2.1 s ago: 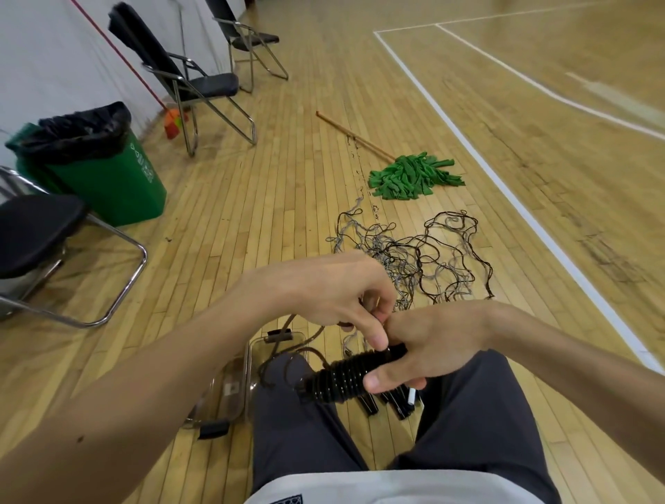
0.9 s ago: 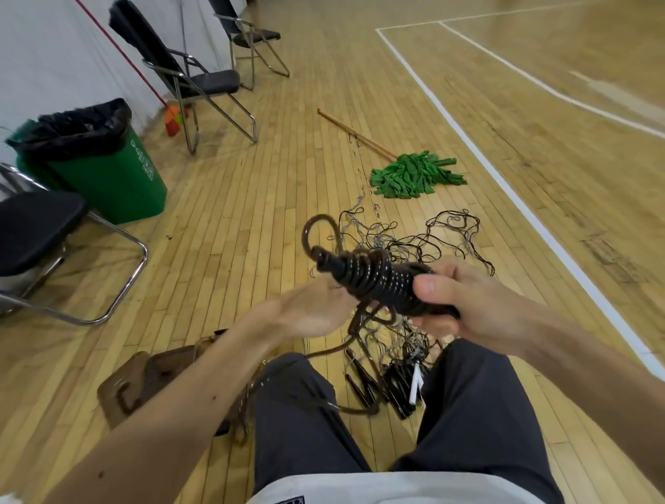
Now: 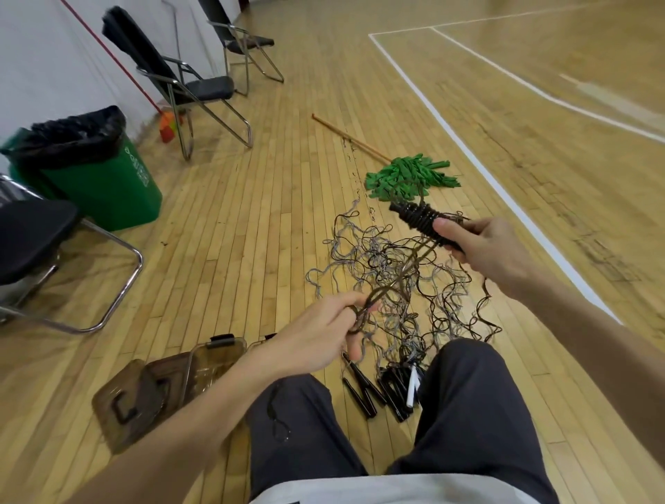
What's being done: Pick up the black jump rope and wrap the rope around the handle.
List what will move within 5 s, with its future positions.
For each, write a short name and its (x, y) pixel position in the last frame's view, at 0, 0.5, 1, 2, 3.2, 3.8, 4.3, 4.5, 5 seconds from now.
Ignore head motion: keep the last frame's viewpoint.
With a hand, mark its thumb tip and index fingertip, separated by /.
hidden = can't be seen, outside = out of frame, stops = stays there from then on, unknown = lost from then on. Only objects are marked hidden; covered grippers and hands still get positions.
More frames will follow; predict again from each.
black jump rope: (424, 219) (415, 262) (351, 348) (365, 280) (386, 274) (346, 347) (334, 367) (349, 340) (412, 211)
left hand: (352, 306)/(379, 305) (369, 298)/(344, 301) (352, 229)/(340, 233) (346, 258)/(332, 266) (360, 286)/(340, 297) (358, 270)/(332, 275) (356, 283)/(308, 278) (361, 268)/(322, 287) (379, 274)/(351, 303)
right hand: (434, 217)/(439, 246) (415, 264)/(440, 283) (362, 355)/(396, 362) (380, 295)/(383, 322) (384, 283)/(413, 294) (340, 361)/(383, 347) (346, 371)/(395, 363) (367, 346)/(399, 360) (436, 203)/(406, 237)

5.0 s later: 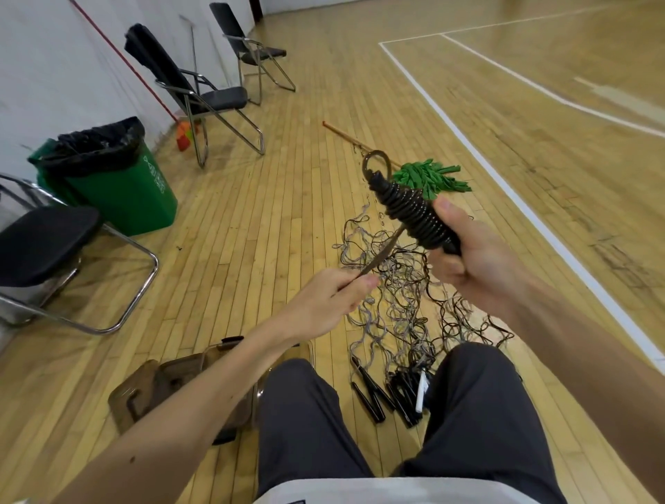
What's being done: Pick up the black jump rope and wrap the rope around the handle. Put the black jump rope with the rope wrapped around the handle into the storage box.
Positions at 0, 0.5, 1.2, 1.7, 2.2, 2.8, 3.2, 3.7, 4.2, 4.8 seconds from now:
black jump rope: (414, 212) (387, 255) (357, 329) (365, 337) (367, 265) (258, 315) (289, 393) (290, 423) (293, 391) (293, 391)
left hand: (382, 274)/(355, 302) (381, 298)/(355, 315) (383, 289)/(367, 292) (400, 276)/(376, 298) (354, 257)/(369, 266) (239, 296)/(257, 306) (275, 375)/(279, 383) (278, 407)/(272, 414) (312, 323)/(307, 331) (358, 380)/(350, 378)
right hand: (435, 203)/(408, 238) (392, 243)/(419, 278) (357, 338)/(416, 331) (383, 355)/(439, 346) (392, 263)/(366, 295) (242, 296)/(261, 323) (275, 369)/(273, 366) (284, 408)/(282, 411) (340, 355)/(335, 357) (369, 382)/(371, 378)

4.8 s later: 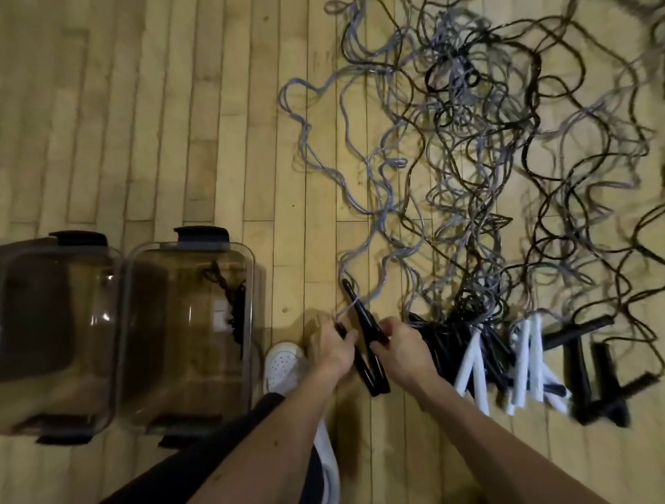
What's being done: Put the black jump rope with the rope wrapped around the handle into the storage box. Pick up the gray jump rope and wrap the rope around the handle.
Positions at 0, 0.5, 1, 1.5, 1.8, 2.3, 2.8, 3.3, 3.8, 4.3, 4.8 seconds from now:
gray jump rope with black handles: (362, 338) (353, 326) (321, 328) hidden hidden hidden hidden hidden hidden hidden hidden
left hand: (353, 329)/(338, 320) (312, 289)/(319, 294) (341, 300)/(341, 310) unknown
right hand: (374, 342)/(377, 330) (377, 321)/(383, 331) (337, 352)/(335, 332) unknown

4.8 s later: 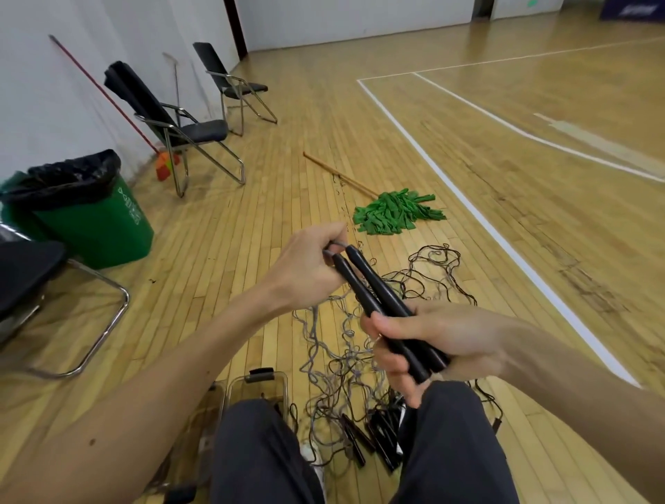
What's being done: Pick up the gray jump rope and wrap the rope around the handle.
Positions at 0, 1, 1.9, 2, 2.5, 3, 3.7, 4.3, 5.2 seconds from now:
gray jump rope with black handles: (384, 307) (371, 291) (378, 377) (383, 378) (384, 380) (401, 290) (386, 315) (383, 377) (408, 271)
left hand: (355, 264)/(333, 260) (353, 298)/(346, 306) (392, 366)/(376, 360) (406, 368)/(388, 363) (432, 362)/(406, 345) (393, 307)/(386, 334) (381, 328)/(373, 325) (385, 348)/(385, 334) (394, 276)/(396, 306)
right hand: (367, 325)/(382, 340) (359, 316)/(382, 325) (374, 403)/(412, 394) (376, 397)/(428, 387) (379, 386)/(431, 390) (407, 291)/(436, 328) (383, 309)/(424, 341) (375, 369)/(435, 393) (405, 316)/(429, 317)

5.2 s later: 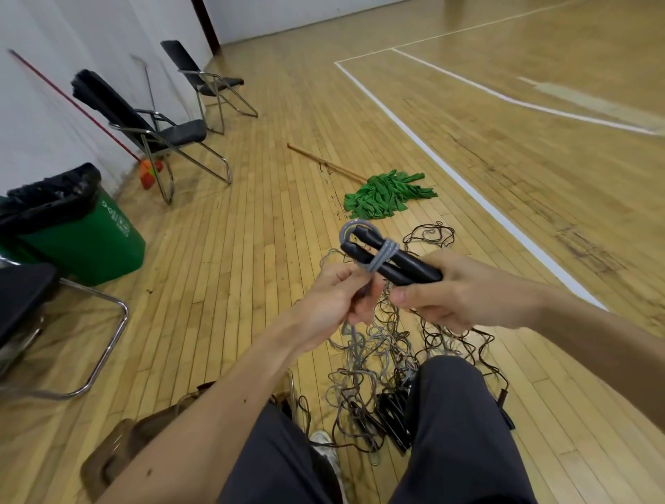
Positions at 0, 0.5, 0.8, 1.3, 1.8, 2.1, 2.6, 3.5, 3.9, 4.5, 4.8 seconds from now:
gray jump rope with black handles: (387, 257) (410, 242) (387, 285) (374, 335) (364, 355) (360, 326) (362, 256) (373, 286) (385, 338) (362, 386) (347, 338)
left hand: (375, 264)/(378, 294) (389, 298)/(374, 320) (382, 308)/(365, 312) (379, 315)/(366, 308) (378, 319)/(374, 310) (370, 291)/(363, 295) (360, 280)/(361, 322) (373, 325)/(350, 344) (375, 342)/(368, 325) (377, 349)/(376, 348) (363, 300)/(373, 301)
right hand: (386, 304)/(410, 302) (409, 269)/(426, 277) (389, 309)/(407, 314) (386, 357)/(416, 362) (378, 381)/(408, 391) (377, 364)/(414, 357) (367, 291)/(368, 275) (380, 306)/(381, 301) (394, 361)/(409, 356) (383, 411)/(410, 406) (360, 370)/(381, 368)

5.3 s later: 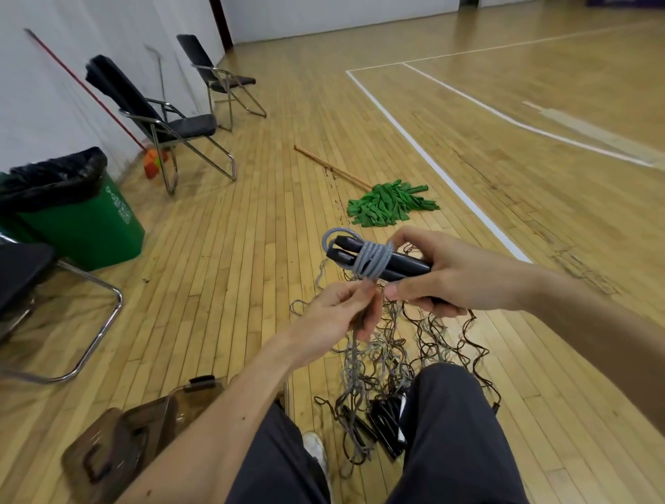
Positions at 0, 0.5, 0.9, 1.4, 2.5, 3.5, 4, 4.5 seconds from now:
gray jump rope with black handles: (377, 261) (399, 229) (405, 254) (396, 285) (335, 358) (336, 264) (343, 293) (339, 356)
left hand: (376, 281)/(382, 314) (373, 299)/(369, 304) (381, 290)/(375, 298) (392, 288)/(377, 287) (359, 290)/(343, 325) (335, 308)/(344, 332) (327, 316)/(320, 308) (349, 346)/(339, 333)
right hand: (384, 290)/(385, 268) (397, 257)/(408, 250) (409, 272)/(420, 263) (390, 302)/(399, 298) (349, 389)/(379, 389) (347, 290)/(351, 284) (352, 309)/(364, 309) (357, 371)/(379, 373)

